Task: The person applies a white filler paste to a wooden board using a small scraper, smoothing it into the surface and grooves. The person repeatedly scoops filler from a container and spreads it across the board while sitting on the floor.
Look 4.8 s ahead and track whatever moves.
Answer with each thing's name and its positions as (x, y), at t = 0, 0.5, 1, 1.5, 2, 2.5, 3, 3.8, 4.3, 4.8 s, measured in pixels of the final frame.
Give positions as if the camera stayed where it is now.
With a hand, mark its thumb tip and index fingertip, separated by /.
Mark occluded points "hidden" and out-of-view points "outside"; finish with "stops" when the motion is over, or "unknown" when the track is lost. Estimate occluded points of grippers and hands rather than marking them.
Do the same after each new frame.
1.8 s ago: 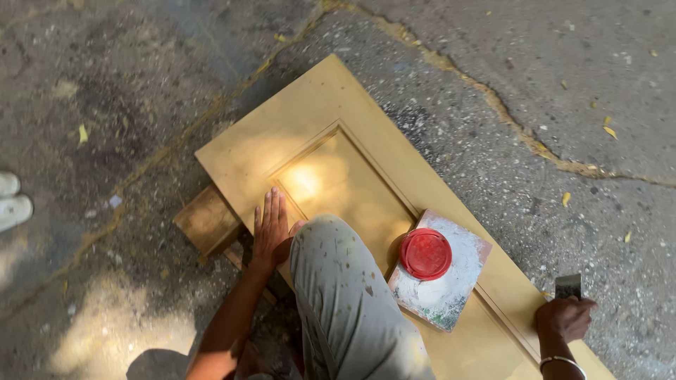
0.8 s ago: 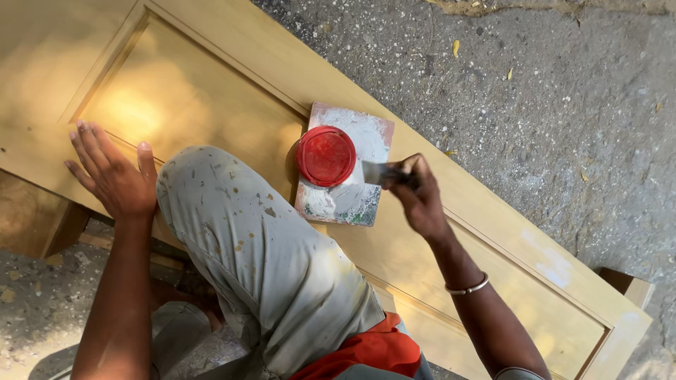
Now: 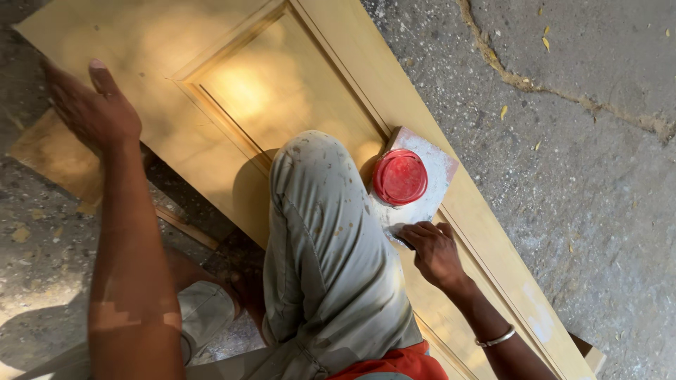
small metal putty scraper: (401, 237) (255, 81) outside outside (92, 7) (129, 23) outside (151, 74) (156, 95) (145, 58)
left hand: (98, 67)/(44, 65) (75, 77)/(61, 62) (92, 78)/(59, 58) (69, 83)/(55, 62) (75, 78)/(61, 56) (77, 77)/(65, 58) (82, 81)/(56, 62) (77, 75)/(59, 55) (79, 77)/(60, 57) (81, 78)/(63, 59)
right hand: (421, 247)/(402, 234) (254, 80)/(250, 79) outside outside outside (127, 16)/(131, 8) outside (169, 66)/(152, 69) (169, 109)/(152, 89) (155, 57)/(167, 62)

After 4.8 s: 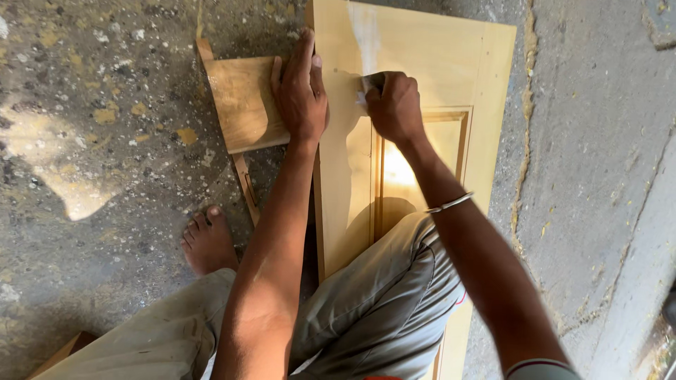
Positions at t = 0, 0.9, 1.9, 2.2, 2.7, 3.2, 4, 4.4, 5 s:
small metal putty scraper: (373, 85) (374, 81) (367, 41) (327, 57) (338, 78) (371, 6) (407, 80) (371, 82) (365, 56)
left hand: (314, 59)/(309, 34) (314, 59)/(308, 32) (315, 62)/(311, 35) (312, 63)/(306, 41) (301, 66)/(302, 39) (303, 64)/(301, 39) (303, 66)/(302, 38) (298, 57)/(298, 31) (321, 64)/(300, 40)
right hand: (381, 90)/(388, 102) (383, 84)/(379, 96) (380, 36)/(385, 44) (329, 50)/(332, 47) (375, 82)/(342, 86) (386, 6)/outside (407, 75)/(414, 93) (379, 70)/(382, 86) (377, 39)/(384, 44)

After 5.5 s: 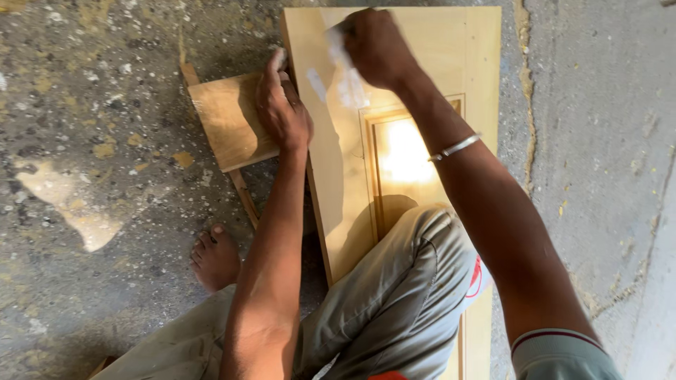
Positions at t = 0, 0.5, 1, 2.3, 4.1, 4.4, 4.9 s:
small metal putty scraper: (340, 40) (394, 114) (392, 115) (382, 108) (516, 337) (471, 330) (450, 307)
left hand: (298, 73)/(277, 50) (281, 76)/(279, 49) (280, 74)/(277, 50) (282, 75)/(279, 50) (276, 76)/(254, 67) (278, 70)/(269, 76) (309, 89)/(284, 71)
right hand: (355, 38)/(358, 46) (398, 121)/(390, 114) (399, 126)/(393, 117) (405, 120)/(367, 111) (516, 343)/(514, 334) (471, 342)/(474, 328) (454, 324)/(450, 301)

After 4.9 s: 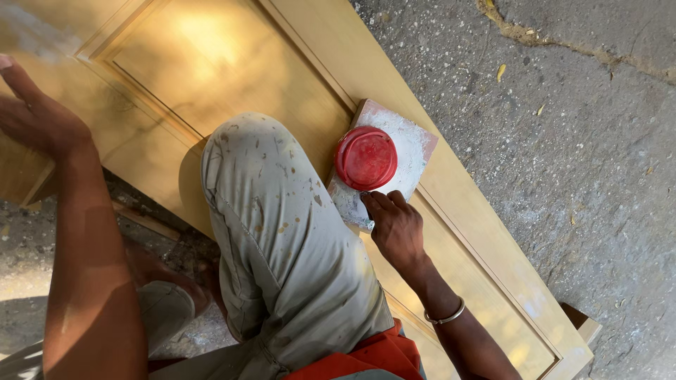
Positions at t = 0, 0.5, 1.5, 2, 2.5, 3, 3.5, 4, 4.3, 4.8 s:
small metal putty scraper: (367, 204) (375, 228) outside outside outside outside outside outside outside outside
left hand: (12, 70)/outside outside outside outside outside outside outside outside stops
right hand: (380, 218)/(364, 197) (387, 228)/(370, 219) outside outside outside outside outside outside outside outside

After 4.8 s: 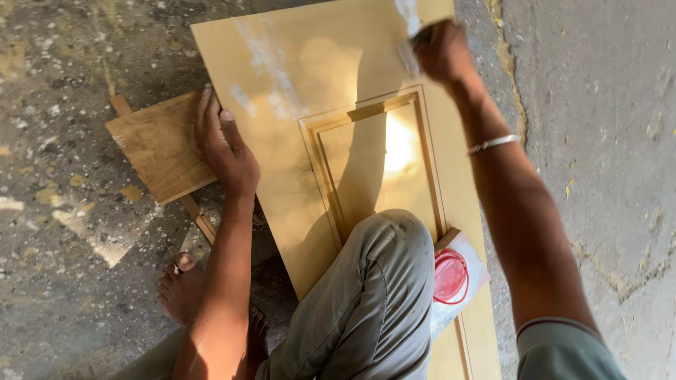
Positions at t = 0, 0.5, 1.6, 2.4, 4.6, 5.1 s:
small metal putty scraper: (413, 55) outside (443, 62) (421, 40) outside (413, 20)
right hand: (430, 44)/(431, 55) outside (448, 58)/(448, 73) (437, 26)/(429, 44) outside (431, 16)/(408, 21)

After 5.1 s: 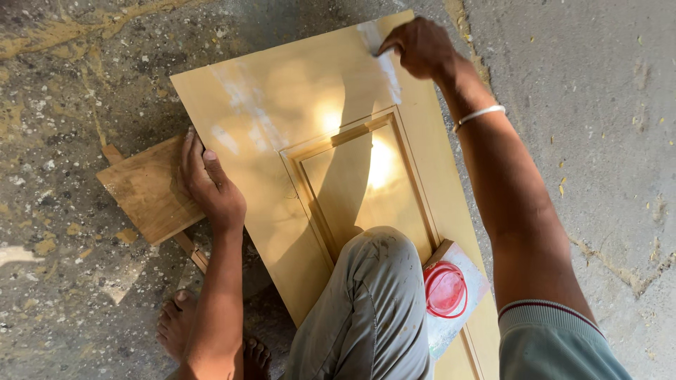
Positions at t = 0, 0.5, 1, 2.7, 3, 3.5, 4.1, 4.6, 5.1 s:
small metal putty scraper: (382, 51) (425, 47) (363, 23) hidden (404, 104) (501, 314) (445, 333) (442, 326) (474, 320)
left hand: (209, 151)/(202, 128) (208, 154)/(200, 132) (207, 155)/(201, 133) (208, 150)/(202, 129) (206, 151)/(199, 129) (185, 142)/(180, 134) (169, 138)/(160, 132) (187, 148)/(184, 133) (199, 145)/(189, 133)
right hand: (399, 46)/(378, 52) (435, 44)/(414, 43) (372, 8)/(377, 6) unknown

